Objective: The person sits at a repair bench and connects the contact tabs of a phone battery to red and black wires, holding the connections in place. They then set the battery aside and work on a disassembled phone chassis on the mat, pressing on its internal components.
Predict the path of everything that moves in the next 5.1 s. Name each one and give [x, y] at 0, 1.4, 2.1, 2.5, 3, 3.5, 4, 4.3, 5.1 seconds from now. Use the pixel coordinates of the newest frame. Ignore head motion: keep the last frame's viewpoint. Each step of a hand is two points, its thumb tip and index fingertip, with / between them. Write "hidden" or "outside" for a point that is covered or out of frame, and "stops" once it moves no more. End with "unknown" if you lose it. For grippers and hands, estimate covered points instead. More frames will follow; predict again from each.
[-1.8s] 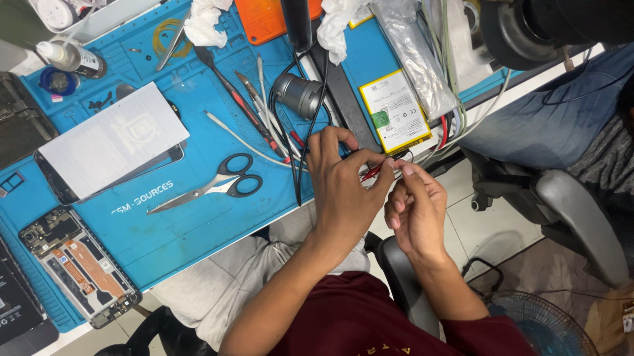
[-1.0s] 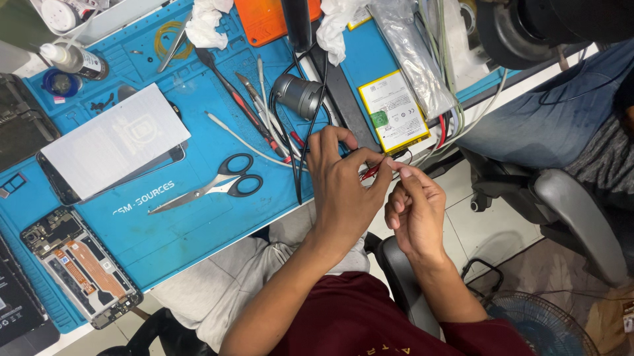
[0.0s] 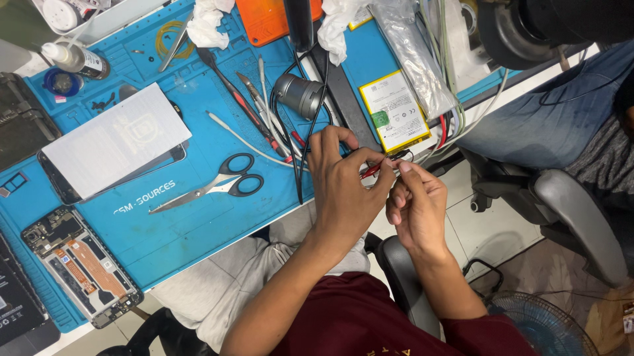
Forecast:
right hand: [408, 166]/[389, 168] [398, 162]/[386, 168] [400, 163]/[388, 170] [417, 163]/[389, 167] [472, 172]/[445, 169] [470, 151]/[446, 152] [459, 143]/[438, 153] [456, 141]/[437, 154] [447, 140]/[432, 147]

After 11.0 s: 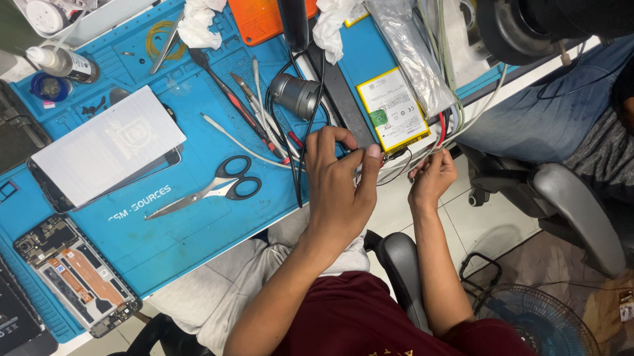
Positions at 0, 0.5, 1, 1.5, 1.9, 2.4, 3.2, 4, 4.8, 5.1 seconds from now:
red wire with clip: [360, 173] [373, 171] [370, 170] [369, 170] [368, 170] [363, 176] [378, 161] [381, 156] stops
left hand: [378, 152]/[374, 161] [390, 163]/[381, 160] [390, 164]/[381, 160] [389, 163]/[380, 160] [389, 163]/[380, 160] [386, 160]/[376, 157] [364, 162]/[367, 149] [351, 151]/[366, 138] [364, 151]/[373, 138] [378, 160]/[376, 141]
right hand: [441, 136]/[429, 143] [442, 136]/[429, 145] [440, 138]/[428, 147] [440, 137]/[427, 146] [440, 134]/[427, 144] [436, 161]/[444, 158] [396, 169]/[404, 164] [425, 149]/[434, 138] [408, 161]/[405, 155] [407, 153]/[417, 142]

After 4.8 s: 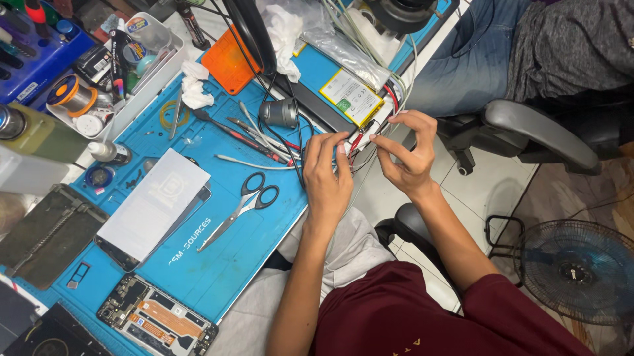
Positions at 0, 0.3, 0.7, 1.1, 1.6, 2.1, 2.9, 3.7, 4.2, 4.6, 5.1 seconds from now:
left hand: [341, 147]/[344, 135] [355, 148]/[347, 135] [364, 143]/[348, 138] [347, 140]/[346, 143] [343, 140]/[347, 142] [343, 140]/[348, 141] [345, 139]/[349, 140] [344, 138]/[347, 137] [337, 136]/[332, 125] [335, 137]/[330, 125] [356, 138]/[348, 139]
right hand: [378, 145]/[373, 138] [375, 139]/[377, 124] [377, 135]/[380, 125] [383, 134]/[369, 138] [382, 137]/[360, 141] [381, 136]/[360, 140] [382, 135]/[359, 139] [390, 135]/[366, 139] [312, 25]/outside unknown

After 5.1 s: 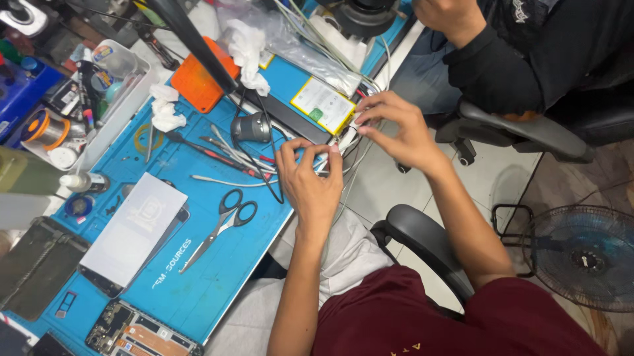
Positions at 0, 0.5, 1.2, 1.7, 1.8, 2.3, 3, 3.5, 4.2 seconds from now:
red wire with clip: [330, 155] [326, 152] [324, 154] [325, 154] [325, 154] [322, 156] [322, 158] [321, 168] [320, 164]
black wire with clip: [347, 130] [343, 132] [345, 132] [354, 137] [360, 137] [378, 141] [378, 143] [374, 140] [337, 146]
right hand: [357, 129]/[356, 117] [343, 142]/[346, 134] [341, 138]/[345, 131] [352, 138]/[361, 134] [357, 139]/[366, 134] [371, 142]/[381, 137] [369, 141]/[378, 136] [374, 142]/[383, 130] [346, 144]/[337, 149]

